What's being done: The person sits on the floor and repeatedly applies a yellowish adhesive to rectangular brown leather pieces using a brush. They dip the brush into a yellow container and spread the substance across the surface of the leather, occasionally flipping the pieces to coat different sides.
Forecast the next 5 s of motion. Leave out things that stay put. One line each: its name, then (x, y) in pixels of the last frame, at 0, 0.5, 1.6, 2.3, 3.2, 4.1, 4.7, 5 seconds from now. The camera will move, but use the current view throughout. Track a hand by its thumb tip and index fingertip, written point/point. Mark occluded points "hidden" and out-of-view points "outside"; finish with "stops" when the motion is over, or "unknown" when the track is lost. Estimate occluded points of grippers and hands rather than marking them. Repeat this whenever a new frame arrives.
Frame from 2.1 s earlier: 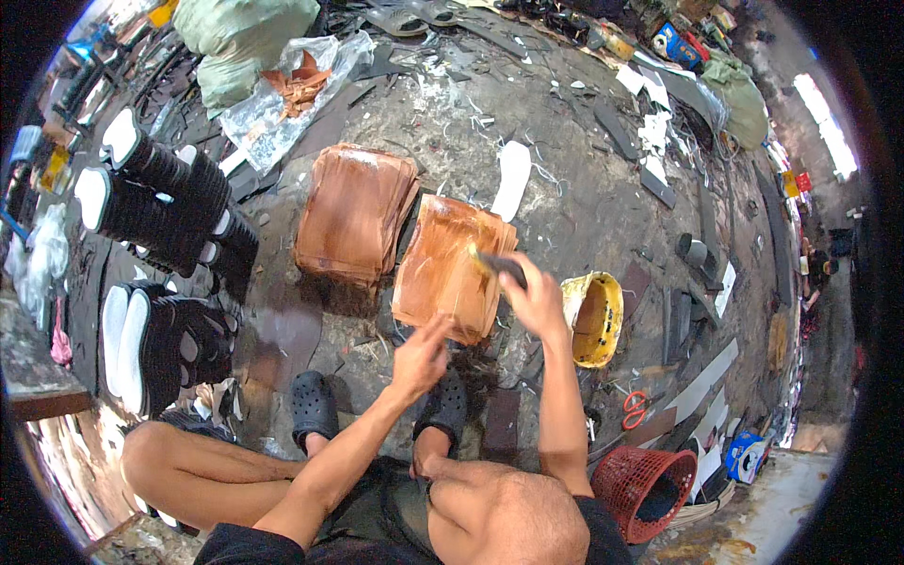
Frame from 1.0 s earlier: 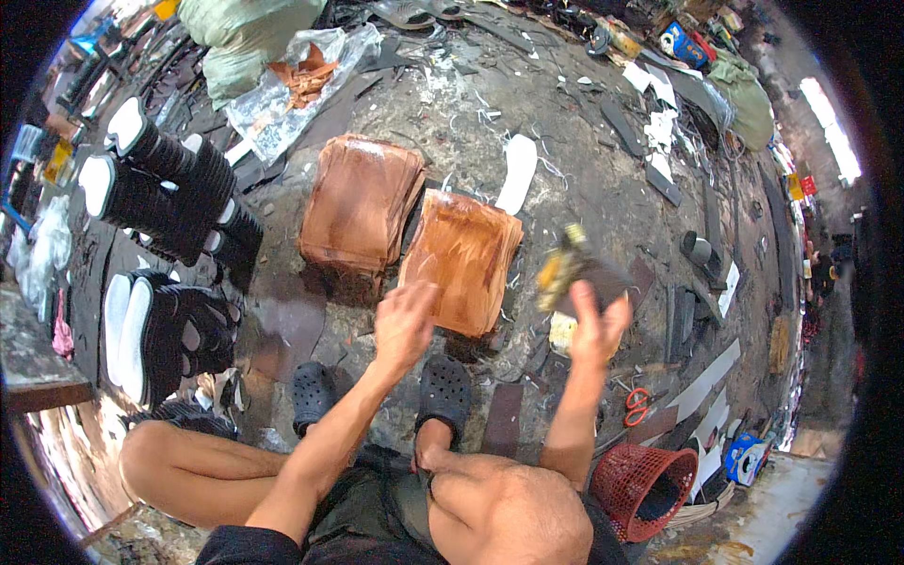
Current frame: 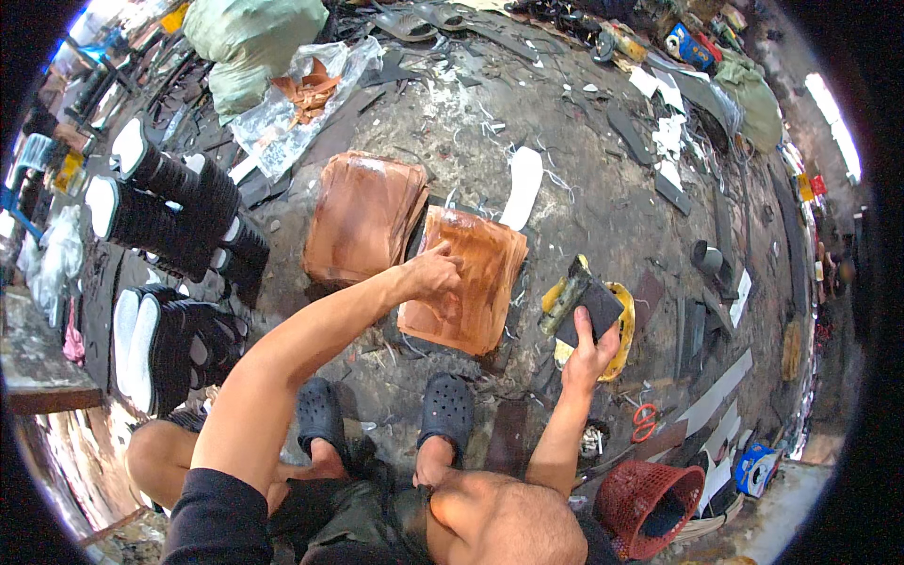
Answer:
dark flat glue brush: (582, 307) (584, 311) (576, 307) (653, 324) (652, 368) (491, 257) (445, 222) (412, 327)
rectangular brown leather piece: (463, 280) (461, 278) (380, 94) (365, 216) stops
left hand: (440, 321)/(454, 300) (474, 324)/(468, 309) (385, 104)/(380, 97) (438, 316)/(403, 291) (445, 324)/(449, 297) (444, 364)/(458, 339) (447, 349)/(464, 324) (471, 387)/(477, 374)
right hand: (580, 310)/(599, 294) (582, 315)/(596, 302) (577, 313)/(589, 301) (651, 342)/(674, 335) (663, 372)/(674, 356) (492, 261)/(509, 240) (463, 236)/(448, 224) (429, 328)/(415, 320)

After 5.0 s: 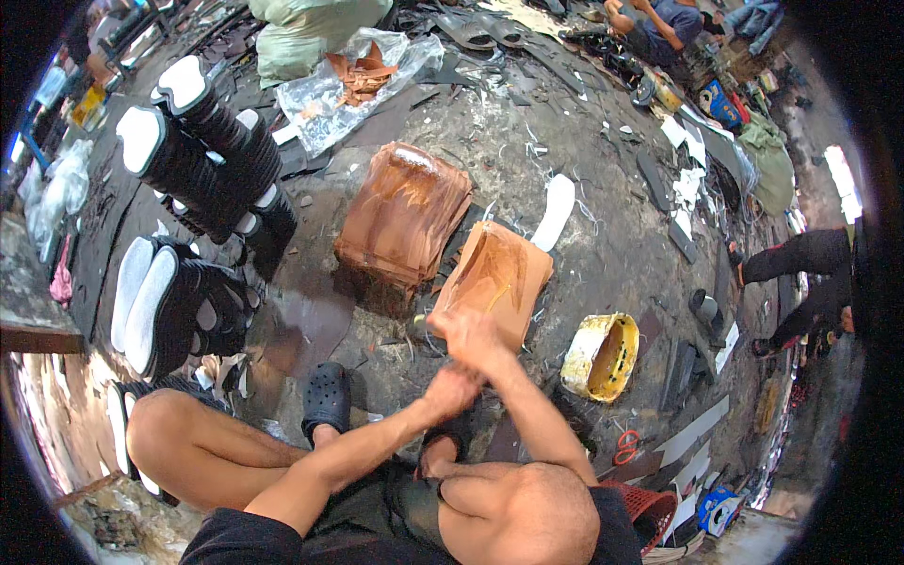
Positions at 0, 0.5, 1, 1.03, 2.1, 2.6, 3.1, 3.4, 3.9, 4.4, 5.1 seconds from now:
dark flat glue brush: (428, 325) (499, 250) (521, 313) (523, 309) (497, 258) (454, 350) (607, 337) (587, 333) (587, 301) (517, 269) (499, 225)
rectangular brown leather piece: (492, 285) (492, 285) (492, 285) (492, 285) (492, 285) (488, 285) (516, 237) (400, 209) stops
left hand: (472, 390)/(477, 378) (471, 360)/(490, 341) (461, 356)/(483, 338) (462, 357)/(484, 338) (423, 325)/(419, 308) (422, 329)/(423, 313) (495, 243)/(478, 216) (365, 228)/(340, 215) (466, 320)/(474, 286) (445, 357)/(465, 340) (470, 344)/(488, 318)
right hand: (445, 328)/(432, 319) (518, 262)/(500, 246) (531, 318)/(525, 298) (535, 310)/(532, 291) (508, 265)/(505, 245) (480, 363)/(462, 349) (607, 347)/(616, 333) (586, 346)/(595, 333) (590, 315)/(602, 302) (512, 285)/(531, 267) (511, 235)/(498, 219)

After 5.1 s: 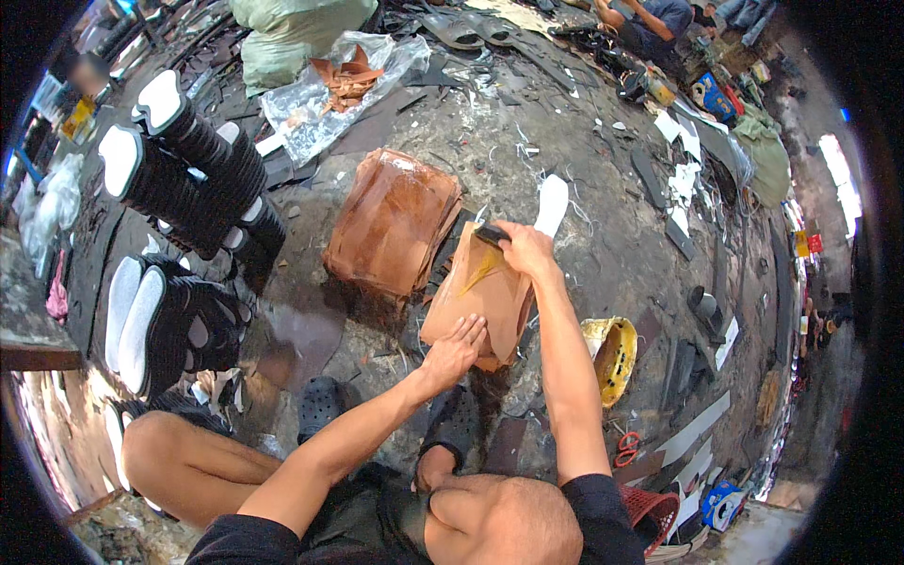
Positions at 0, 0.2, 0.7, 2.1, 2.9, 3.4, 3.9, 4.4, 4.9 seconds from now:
dark flat glue brush: (492, 233) (429, 310) (513, 254) (522, 303) (451, 358) (613, 330) (606, 334) (642, 349) (613, 359)
rectangular brown leather piece: (479, 292) (479, 292) (479, 292) (479, 292) (479, 292) (489, 295) (466, 135) (382, 222) (382, 222)
left hand: (465, 354)/(483, 327) (468, 382)/(481, 357) (464, 361)/(483, 338) (442, 368)/(460, 341) (376, 318)/(373, 301) (472, 336)/(489, 320) (447, 145)/(455, 134) (454, 325)/(428, 290) (453, 331)/(429, 271)
right hand: (504, 244)/(490, 227) (454, 316)/(439, 306) (528, 265)/(511, 245) (525, 317)/(526, 299) (473, 370)/(460, 355) (612, 337)/(623, 326) (606, 343)/(616, 331) (630, 365)/(645, 354) (615, 360)/(632, 353)

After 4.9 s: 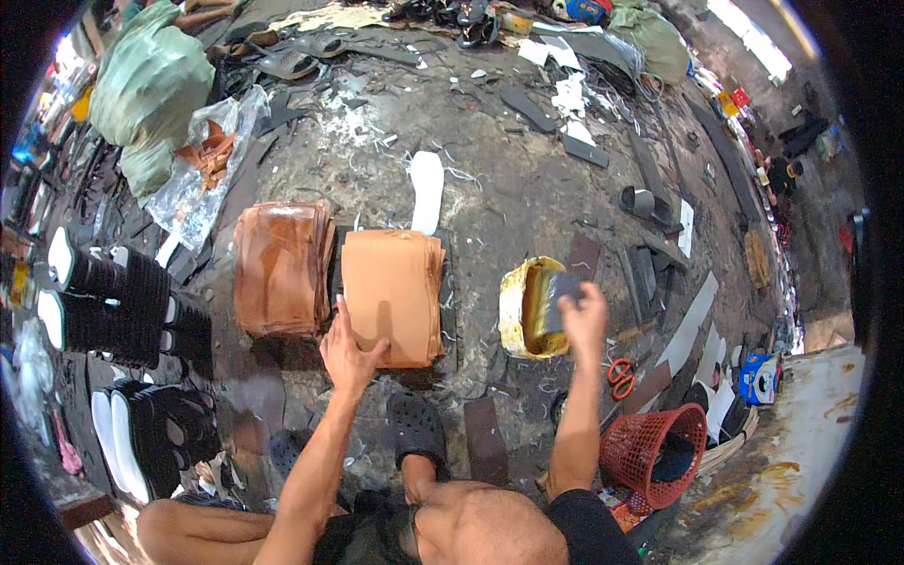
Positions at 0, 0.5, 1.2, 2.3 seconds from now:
dark flat glue brush: (559, 299) (615, 297) (399, 258) (355, 357)
left hand: (383, 341)/(333, 295) (381, 348)/(383, 318) (397, 377)/(404, 348) (455, 420)/(461, 401)
right hand: (562, 300)/(579, 285) (631, 309)/(631, 292) (400, 266)/(407, 240) (379, 363)/(362, 353)

